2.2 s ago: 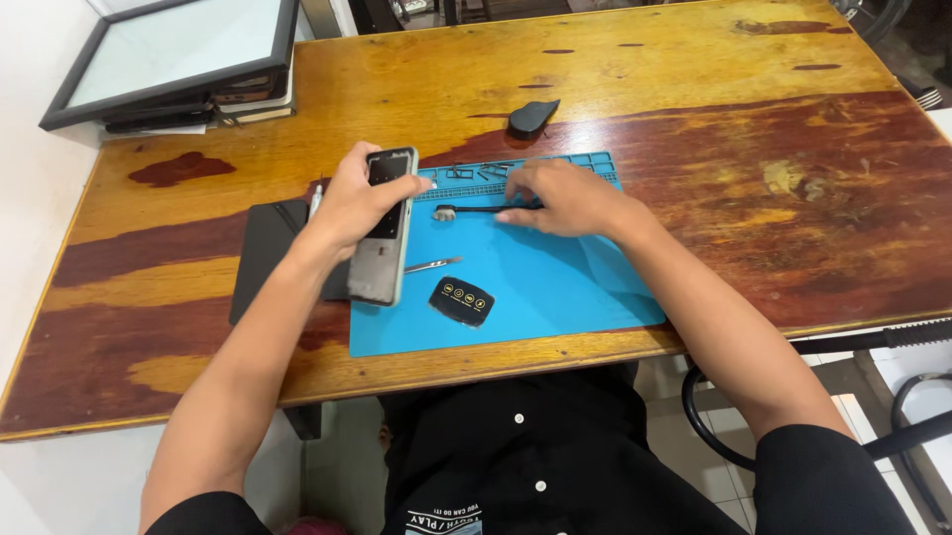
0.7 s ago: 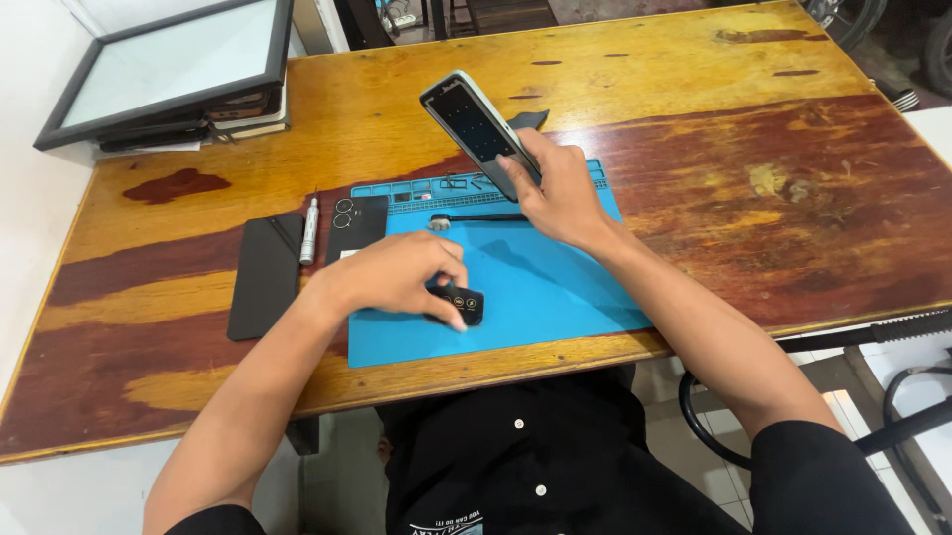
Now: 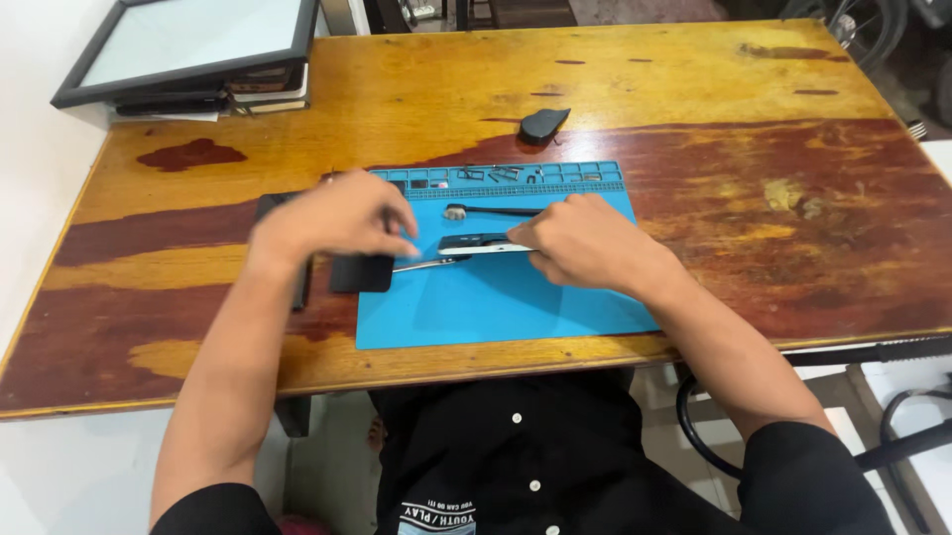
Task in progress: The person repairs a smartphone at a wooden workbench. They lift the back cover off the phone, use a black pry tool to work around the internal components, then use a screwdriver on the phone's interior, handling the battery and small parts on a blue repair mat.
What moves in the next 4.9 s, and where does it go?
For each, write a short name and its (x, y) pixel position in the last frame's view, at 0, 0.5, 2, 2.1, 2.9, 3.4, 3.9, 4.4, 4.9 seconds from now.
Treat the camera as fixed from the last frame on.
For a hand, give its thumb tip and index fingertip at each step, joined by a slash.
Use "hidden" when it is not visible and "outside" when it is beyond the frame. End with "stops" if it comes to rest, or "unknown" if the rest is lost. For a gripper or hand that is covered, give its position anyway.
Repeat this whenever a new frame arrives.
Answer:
opened smartphone: (491, 245) (519, 252) (520, 301) (520, 301) (520, 301) (520, 301) (520, 301) (520, 301) (509, 290)
metal tweezers: (425, 265) (440, 250) hidden hidden (453, 223) stops
silver screwdriver: (340, 208) (340, 208) (340, 208) (340, 208) (340, 208) (348, 237) (456, 207) (591, 178) (574, 207)
left hand: (411, 255)/(408, 230) (424, 270)/(429, 239) (482, 249)/(451, 258) (481, 255)/(444, 265) (356, 161)/(335, 167) (371, 211)/(351, 206) (422, 200)/(409, 187) (518, 319)/(508, 266) (505, 331)/(499, 263)
right hand: (542, 253)/(517, 239) (571, 275)/(544, 246) (593, 179)/(588, 173) (599, 174)/(595, 170) (606, 172)/(603, 167) (594, 182)/(590, 174) (517, 250)/(496, 212) (577, 157)/(583, 166) (554, 189)/(567, 193)

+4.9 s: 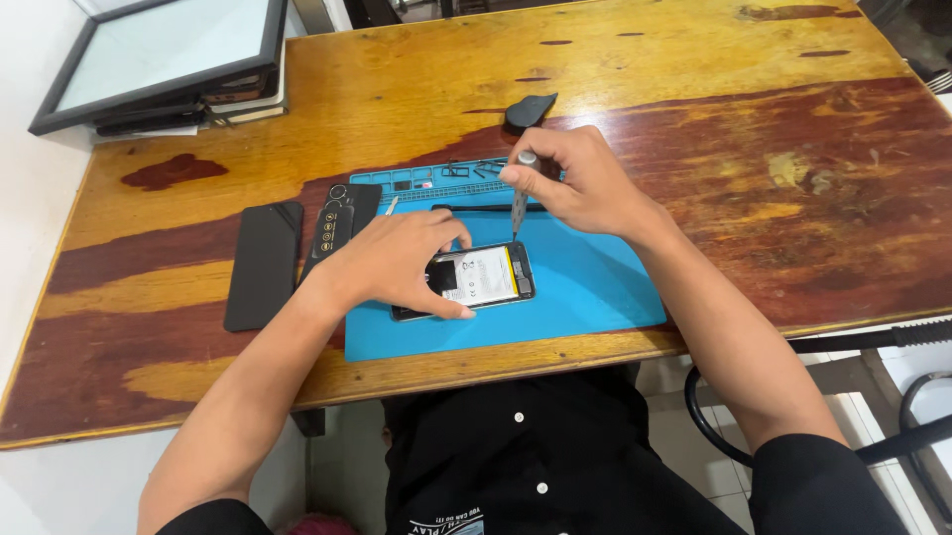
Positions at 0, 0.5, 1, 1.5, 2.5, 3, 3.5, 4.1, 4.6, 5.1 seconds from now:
opened smartphone: (467, 279) (467, 280) (467, 280) (458, 281) (458, 281) (458, 281) (458, 281) (458, 281) (445, 286) (445, 288)
left hand: (464, 320)/(459, 252) (474, 333)/(500, 260) (490, 305)/(495, 261) (524, 237)/(521, 222) (515, 228)/(516, 212) (523, 225)/(502, 209) (509, 229)/(496, 209) (506, 224)/(453, 231) (498, 265)/(483, 240) (492, 284)/(487, 247)
right hand: (502, 176)/(519, 178) (495, 188)/(516, 188) (508, 190)/(533, 181) (508, 208)/(533, 184) (505, 197)/(516, 188) (499, 188)/(510, 171) (501, 183)/(519, 177) (498, 193)/(524, 190) (498, 191)/(523, 195) (495, 199)/(526, 198)

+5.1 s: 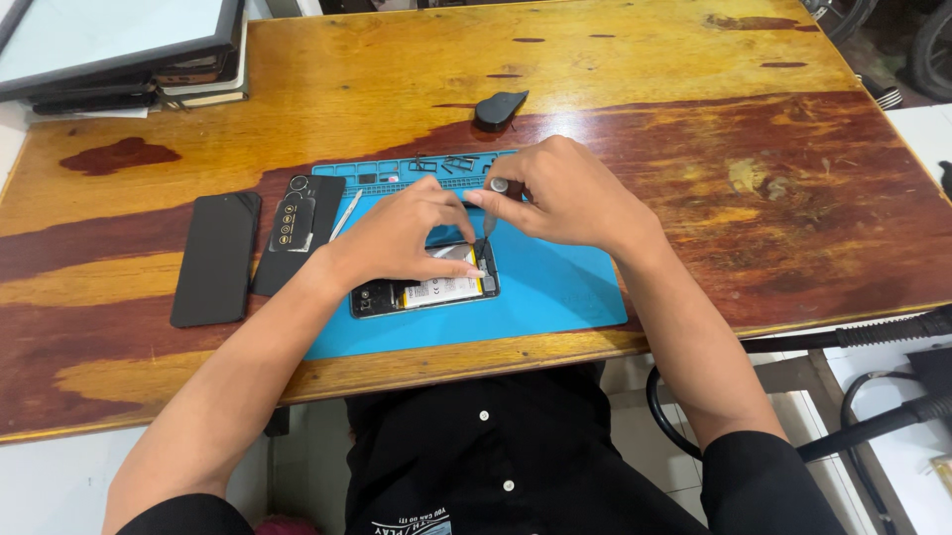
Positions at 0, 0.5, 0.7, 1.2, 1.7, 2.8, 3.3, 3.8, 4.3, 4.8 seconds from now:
left hand: (470, 281)/(465, 246) (474, 281)/(474, 234) (491, 277)/(490, 215) (482, 253)/(434, 236) (479, 265)/(442, 253) (468, 282)/(424, 260) (470, 280)/(426, 258) (470, 279)/(426, 259) (468, 278)/(427, 257) (484, 270)/(460, 235)
right hand: (474, 202)/(502, 202) (475, 196)/(509, 195) (474, 196)/(502, 196) (472, 204)/(504, 198) (472, 199)/(504, 196) (471, 203)/(503, 197) (469, 202)/(502, 199) (469, 203)/(504, 199) (466, 205)/(505, 200) (468, 199)/(482, 187)

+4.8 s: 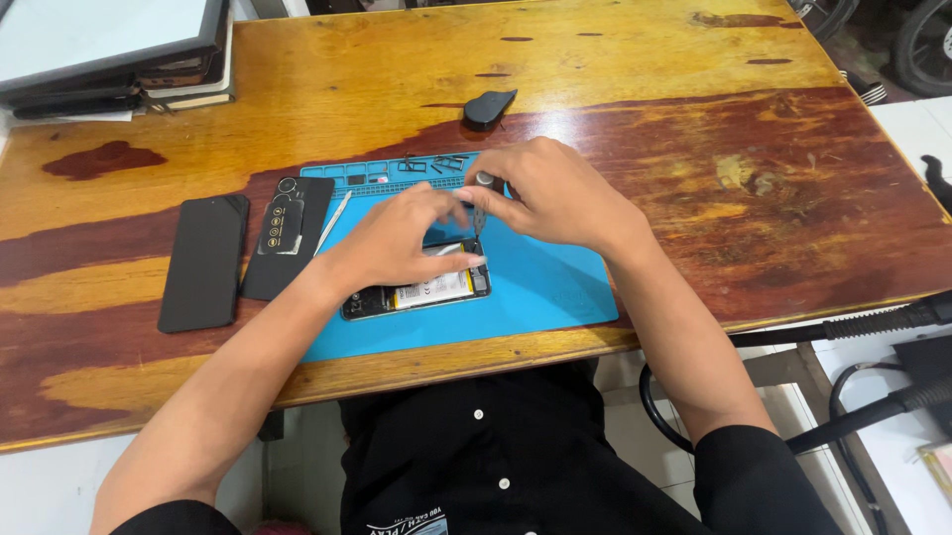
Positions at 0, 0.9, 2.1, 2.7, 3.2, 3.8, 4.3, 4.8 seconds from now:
opened smartphone: (416, 285) (415, 283) (416, 281) (410, 254) (388, 195) (377, 188) (325, 161) (323, 156)
silver screwdriver: (480, 210) (479, 211) (476, 220) (530, 107) (517, 164) (516, 150) (505, 171) (501, 186)
black cleaning brush: hidden hidden hidden (496, 209) (483, 176) (456, 136) (437, 164) (438, 168)
left hand: (479, 268)/(455, 234) (470, 257)/(410, 244) (448, 317)/(446, 235) (457, 254)/(448, 225) (404, 148)/(410, 151) (336, 108)/(381, 110) (260, 90)/(298, 103) (219, 94)/(274, 75)
right hand: (462, 197)/(476, 185) (460, 205)/(483, 196) (463, 212)/(471, 211) (506, 117)/(514, 131) (497, 186)/(501, 172) (487, 162)/(492, 150) (468, 175)/(470, 174) (466, 191)/(470, 189)

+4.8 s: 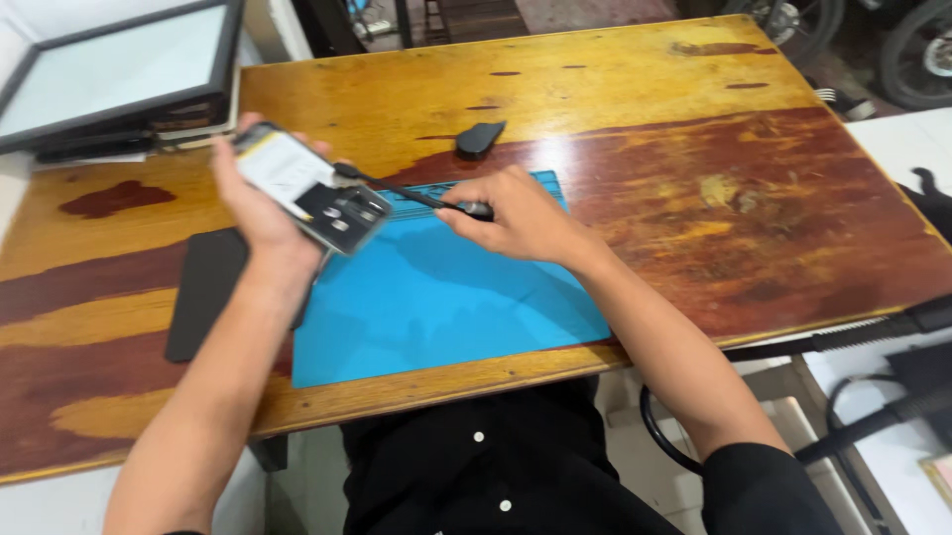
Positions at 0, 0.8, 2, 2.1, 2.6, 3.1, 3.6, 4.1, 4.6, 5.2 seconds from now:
opened smartphone: (308, 186) (392, 224) (294, 177) (289, 176) (274, 171) (295, 173) (344, 195) (376, 216) (292, 180) (290, 180)
silver screwdriver: (479, 210) (482, 220) (508, 208) (506, 210) (492, 218) (488, 218) (490, 214) (483, 217) (486, 220) (503, 220)
black cleaning brush: (412, 193) (419, 198) (435, 200) (432, 198) (422, 202) (415, 196) (420, 190) (419, 190) (418, 193) (434, 198)
left hand: (208, 131)/(261, 113) (297, 148)/(396, 134) (233, 128)/(242, 87) (226, 126)/(251, 91) (193, 125)/(253, 90) (218, 126)/(286, 91) (277, 135)/(347, 128) (326, 148)/(374, 170) (240, 137)/(281, 136) (250, 140)/(277, 132)
right hand: (444, 215)/(450, 213) (447, 218)/(442, 213) (469, 219)/(481, 226) (466, 217)/(482, 226) (454, 222)/(453, 212) (449, 215)/(444, 203) (451, 213)/(446, 197) (450, 219)/(447, 203) (449, 224)/(447, 205) (467, 227)/(466, 211)

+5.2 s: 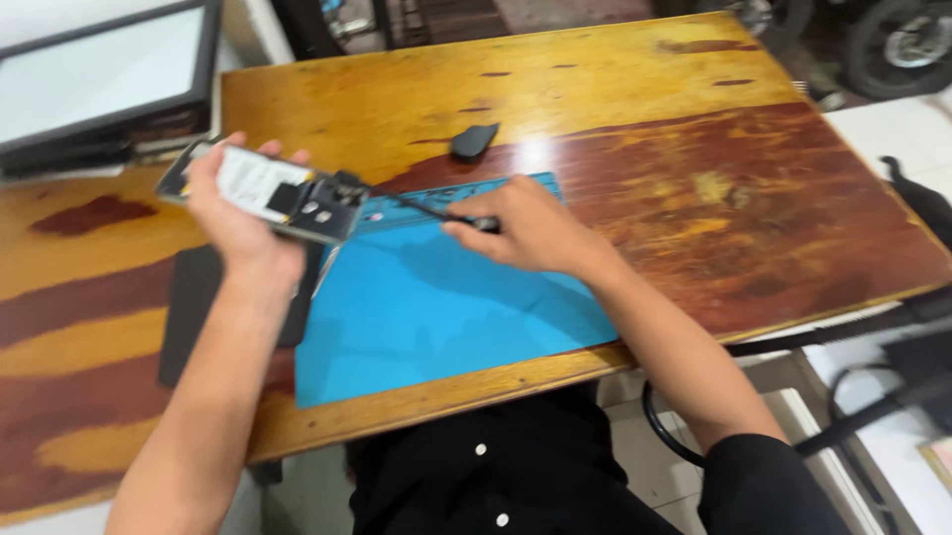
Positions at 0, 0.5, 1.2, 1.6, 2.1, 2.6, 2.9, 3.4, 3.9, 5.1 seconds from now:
opened smartphone: (265, 189) (282, 194) (266, 193) (243, 188) (242, 189) (315, 204) (335, 213) (294, 198) (302, 201) (258, 194)
silver screwdriver: (488, 224) (479, 238) (472, 241) (486, 233) (480, 243) (469, 249) (460, 255) (464, 254) (466, 251) (472, 250)
black cleaning brush: (416, 205) (412, 219) (409, 234) (416, 230) (410, 240) (390, 241) (390, 242) (396, 245) (396, 246) (395, 252)
left hand: (220, 148)/(248, 139) (216, 148)/(267, 133) (194, 152)/(244, 137) (160, 153)/(219, 133) (143, 158)/(214, 136) (178, 178)/(297, 163) (214, 176)/(323, 173) (150, 191)/(264, 158) (167, 182)/(271, 162) (104, 173)/(234, 139)
right hand: (451, 233)/(450, 217) (442, 245)/(439, 231) (437, 252)/(431, 233) (448, 254)/(441, 232) (442, 258)/(432, 241) (430, 266)/(436, 263) (420, 267)/(411, 250) (429, 269)/(440, 265) (429, 269)/(437, 267) (432, 272)/(430, 260)

